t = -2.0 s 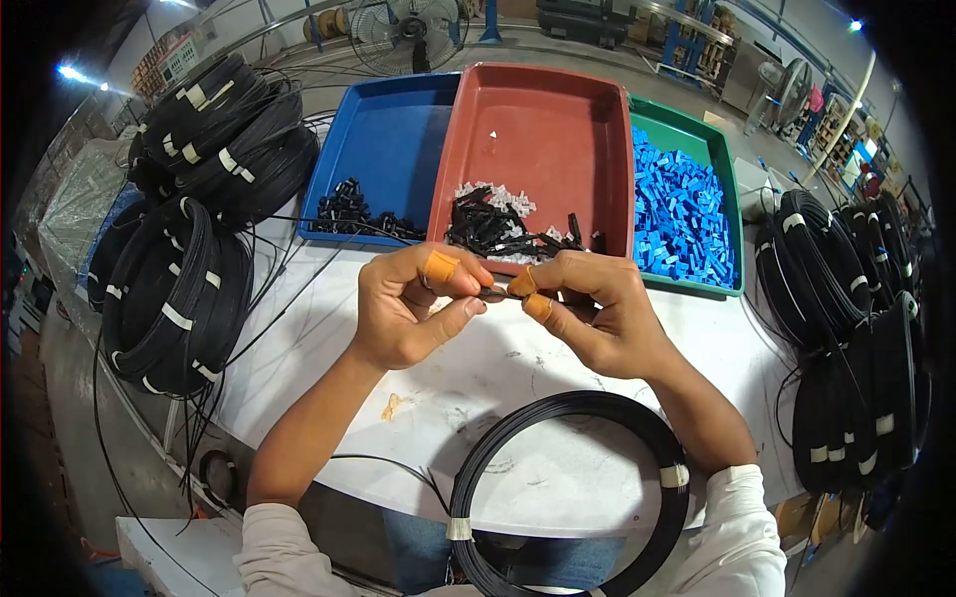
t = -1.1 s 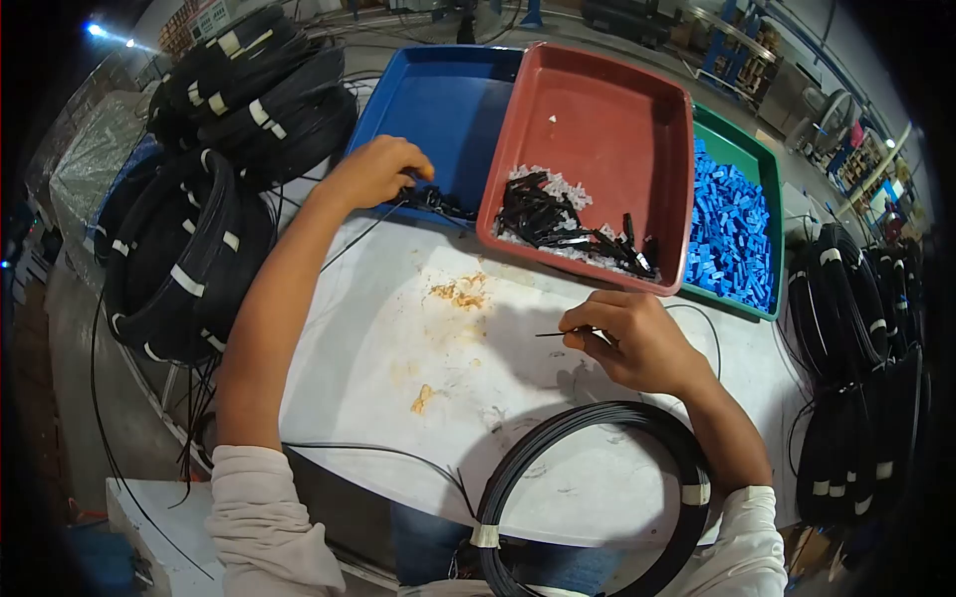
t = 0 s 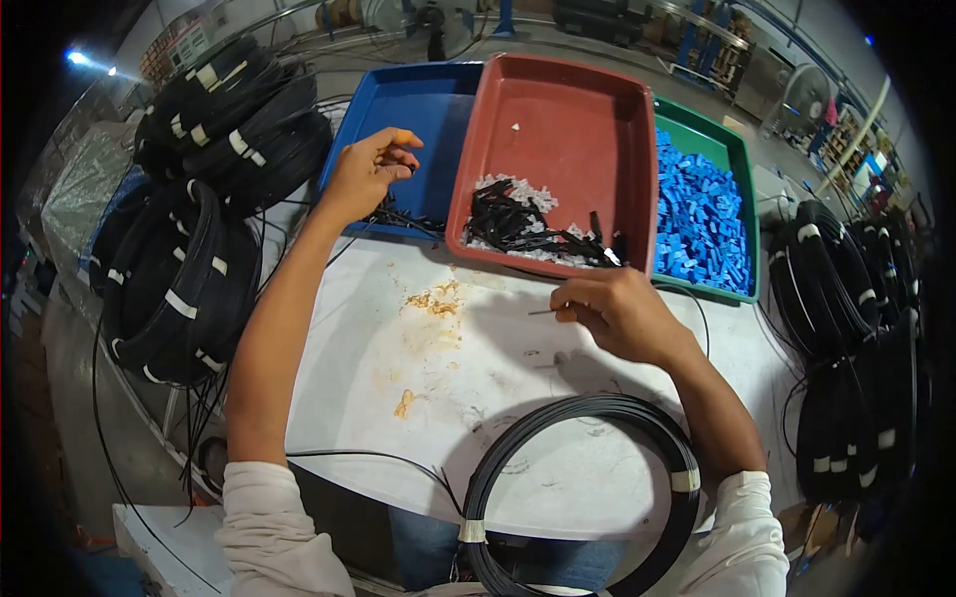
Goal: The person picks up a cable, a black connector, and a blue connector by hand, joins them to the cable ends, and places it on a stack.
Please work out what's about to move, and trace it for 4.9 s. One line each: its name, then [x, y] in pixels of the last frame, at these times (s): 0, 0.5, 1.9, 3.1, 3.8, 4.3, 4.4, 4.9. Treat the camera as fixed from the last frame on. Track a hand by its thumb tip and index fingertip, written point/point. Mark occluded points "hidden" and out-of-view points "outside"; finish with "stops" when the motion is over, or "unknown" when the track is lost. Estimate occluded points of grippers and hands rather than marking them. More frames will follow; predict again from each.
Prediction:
coiled black cable with tape bands: [581, 500] [597, 515] [603, 512] [595, 502] stops
small black connector boot: [391, 155] [590, 255] [608, 276] [585, 337] [586, 337] [585, 344] stops
left hand: [403, 177]/[419, 153] [587, 271]/[588, 206] [598, 287]/[594, 231] [539, 257]/[552, 230] [578, 221]/[580, 196] [545, 186]/[559, 180] [555, 208]/[569, 201] [570, 247]/[589, 233]
right hand: [575, 314]/[563, 307] [656, 284]/[646, 267] [642, 296]/[637, 281] [597, 349]/[575, 327] [595, 348]/[581, 332] [593, 355]/[578, 339] stops

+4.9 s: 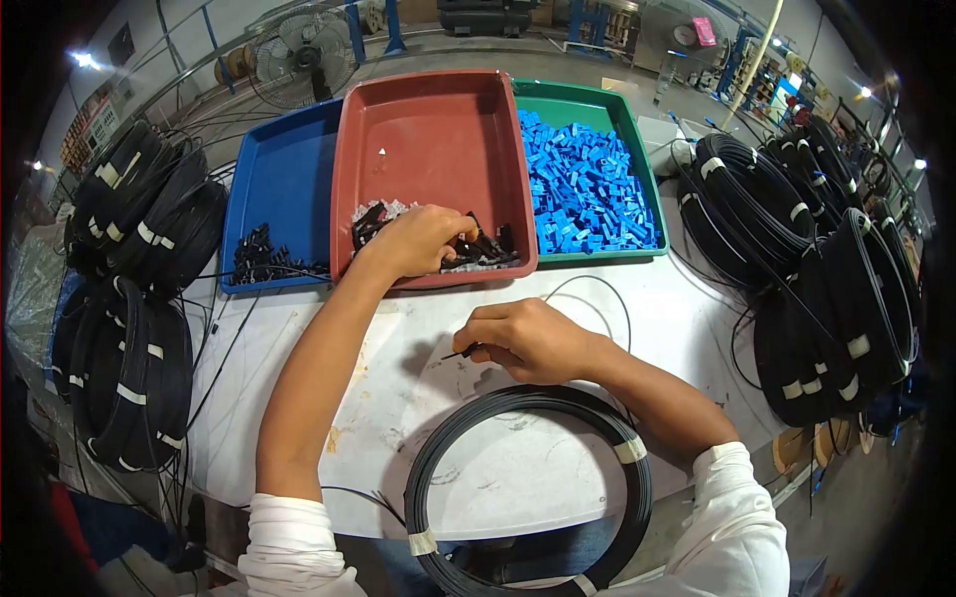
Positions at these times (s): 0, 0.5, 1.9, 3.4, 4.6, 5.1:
small black connector boot: [471, 351] [472, 350] [520, 276] hidden hidden hidden
black connector body: [456, 239] [432, 238] [438, 265] [463, 297] [437, 306] [436, 311]
left hand: [451, 254]/[466, 235] [444, 242]/[460, 213] [451, 269]/[440, 234] [439, 287]/[453, 248] [468, 317]/[417, 263] [467, 329]/[421, 280]
right hand: [486, 358]/[465, 349] [486, 365]/[466, 349] [518, 286]/[516, 270] [526, 310]/[500, 292] [510, 315]/[492, 293] [508, 326]/[492, 301]

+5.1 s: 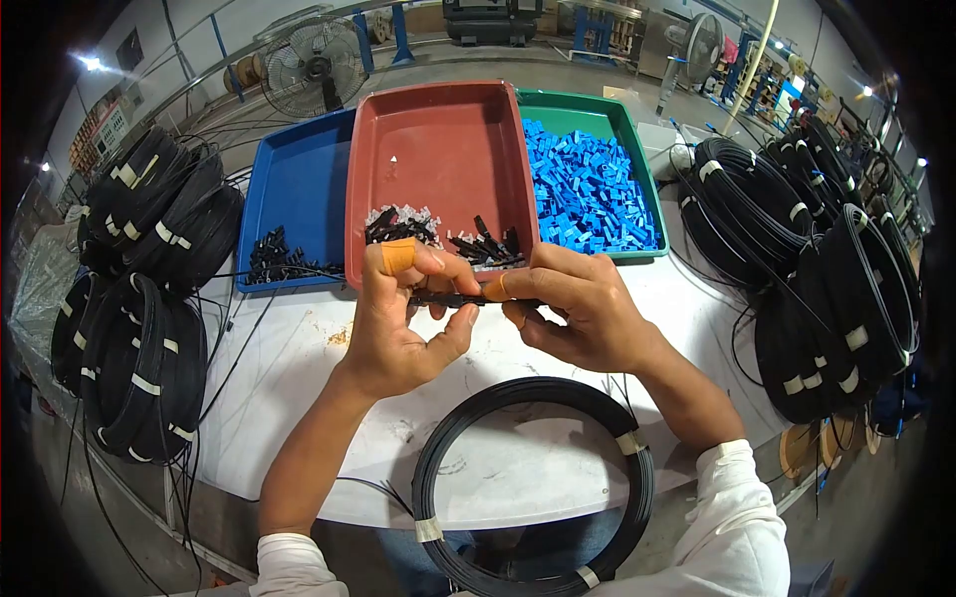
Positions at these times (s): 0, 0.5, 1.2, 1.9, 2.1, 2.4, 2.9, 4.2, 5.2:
small black connector boot: hidden [503, 293] [487, 303] [498, 323] [507, 308] [505, 291] [485, 315] [498, 331] [492, 334]
black connector body: [445, 298] [441, 296] [450, 305] [471, 326] [478, 313] [469, 304] [458, 320] [478, 336] [473, 337]
left hand: [474, 317]/[432, 269] [465, 305]/[411, 273] [469, 316]/[424, 278] [496, 340]/[463, 298] [488, 329]/[468, 273] [470, 320]/[450, 264] [442, 331]/[447, 276] [461, 345]/[467, 288] [448, 348]/[462, 303]
right hand: [511, 315]/[496, 291] [505, 307]/[512, 289] [512, 305]/[511, 309] [534, 326]/[527, 318] [524, 311]/[522, 299] [522, 291]/[520, 280] [507, 311]/[501, 301] [522, 337]/[508, 318] [515, 334]/[505, 322]

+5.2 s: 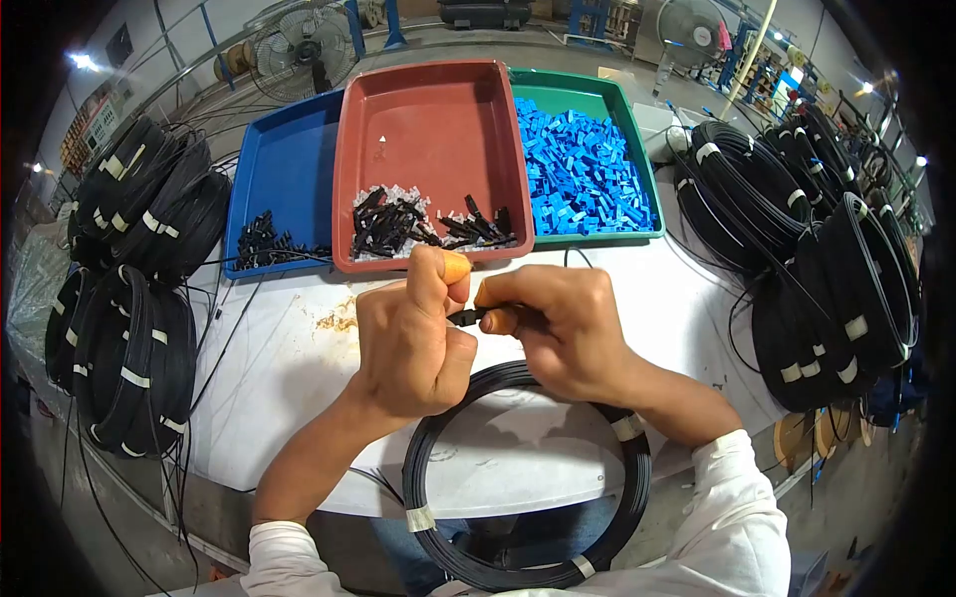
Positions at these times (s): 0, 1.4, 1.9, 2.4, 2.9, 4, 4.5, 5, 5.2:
small black connector boot: [481, 315] [490, 299] [487, 306] [482, 304] [474, 293] [482, 302] [485, 304] hidden hidden
black connector body: [462, 318] [471, 300] [473, 308] [469, 305] [456, 295] [463, 303] [469, 305] [467, 255] [459, 259]
left hand: [435, 330]/[449, 282] [448, 298]/[458, 271] [453, 308]/[461, 287] [446, 303]/[454, 283] [439, 280]/[445, 264] [442, 304]/[453, 285] [449, 304]/[459, 282] [441, 267]/[430, 203] [442, 270]/[438, 213]
right hand: [506, 315]/[495, 302] [501, 295]/[493, 281] [502, 320]/[489, 293] [497, 313]/[491, 295] [494, 296]/[494, 283] [487, 312]/[488, 291] [503, 311]/[482, 291] [523, 265]/[494, 253] [519, 273]/[480, 259]

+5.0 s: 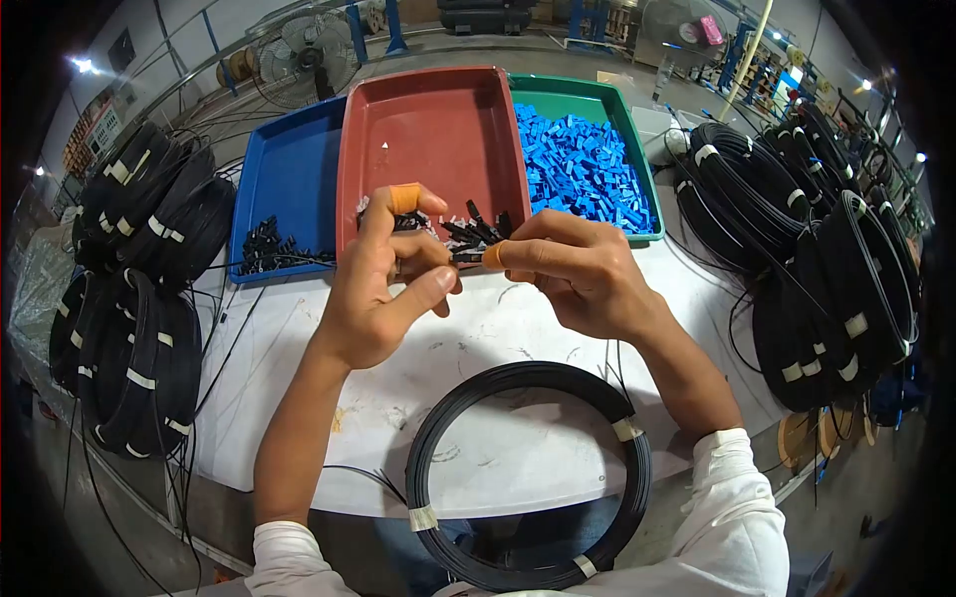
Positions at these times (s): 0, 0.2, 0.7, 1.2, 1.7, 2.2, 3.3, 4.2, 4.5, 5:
black connector body: [468, 258] [460, 262] [444, 313] [444, 311] [445, 314] [445, 315] [445, 318] [466, 276] [463, 256] [462, 288]
small clear plastic cap: hidden hidden hidden hidden hidden hidden hidden [413, 230] [432, 255] [433, 291]
left hand: [442, 270]/[431, 208] [443, 273]/[439, 218] [382, 251]/[394, 212] [430, 223]/[436, 203] [431, 238]/[426, 216] [440, 235]/[441, 214] [423, 209]/[438, 191] [403, 227]/[403, 225] [420, 262]/[421, 247] [423, 302]/[408, 290]
right hand: [522, 268]/[493, 256] [519, 275]/[480, 262] [491, 321]/[456, 313] [484, 323]/[457, 310] [478, 331]/[457, 316] [478, 332]/[459, 318] [476, 336]/[457, 320] [498, 286]/[475, 274] [527, 269]/[491, 253] [530, 299]/[483, 285]

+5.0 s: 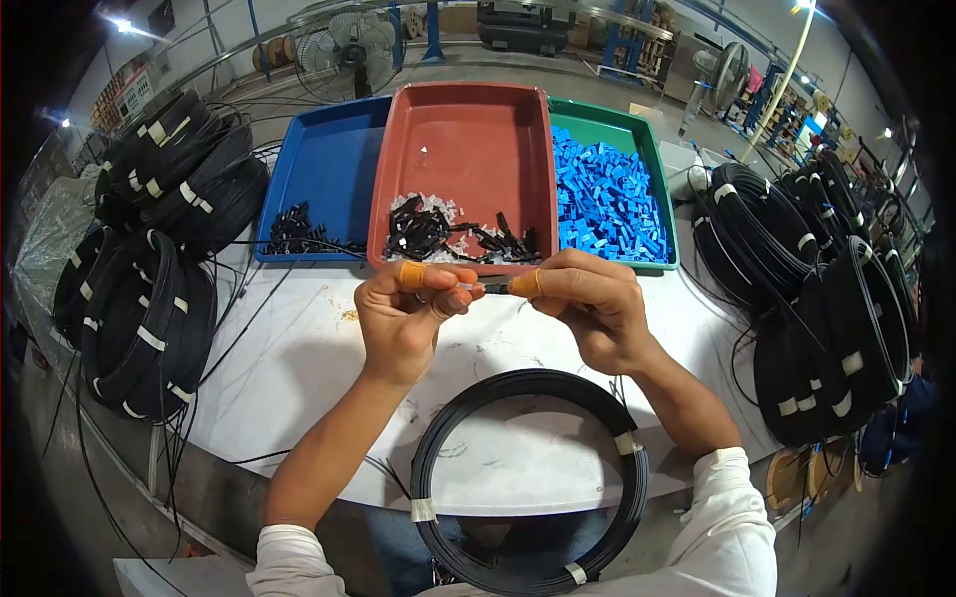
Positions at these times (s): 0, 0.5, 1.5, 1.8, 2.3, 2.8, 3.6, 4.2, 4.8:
black connector body: [497, 288] [486, 298] [489, 286] [496, 302] [473, 331] [467, 338] [471, 331] [474, 326] [471, 288]
small clear plastic cap: [472, 287] [471, 297] [474, 288] [480, 304] [466, 334] hidden hidden [465, 327] [459, 288]
blue connector housing: hidden hidden hidden hidden hidden hidden hidden [567, 205] [421, 278]
left hand: [461, 296]/[449, 283] [465, 302]/[457, 297] [461, 295]/[464, 279] [468, 311]/[470, 299] [428, 308]/[438, 309] [525, 275]/[536, 266] [607, 237]/[618, 224] [570, 230]/[580, 194] [436, 291]/[435, 266]
right hand: [557, 306]/[519, 287] [551, 317]/[510, 294] [536, 293]/[517, 279] [545, 301]/[521, 289] [515, 344]/[479, 330] [504, 356]/[473, 337] [501, 356]/[473, 335] [509, 343]/[480, 320] [504, 296]/[483, 278]

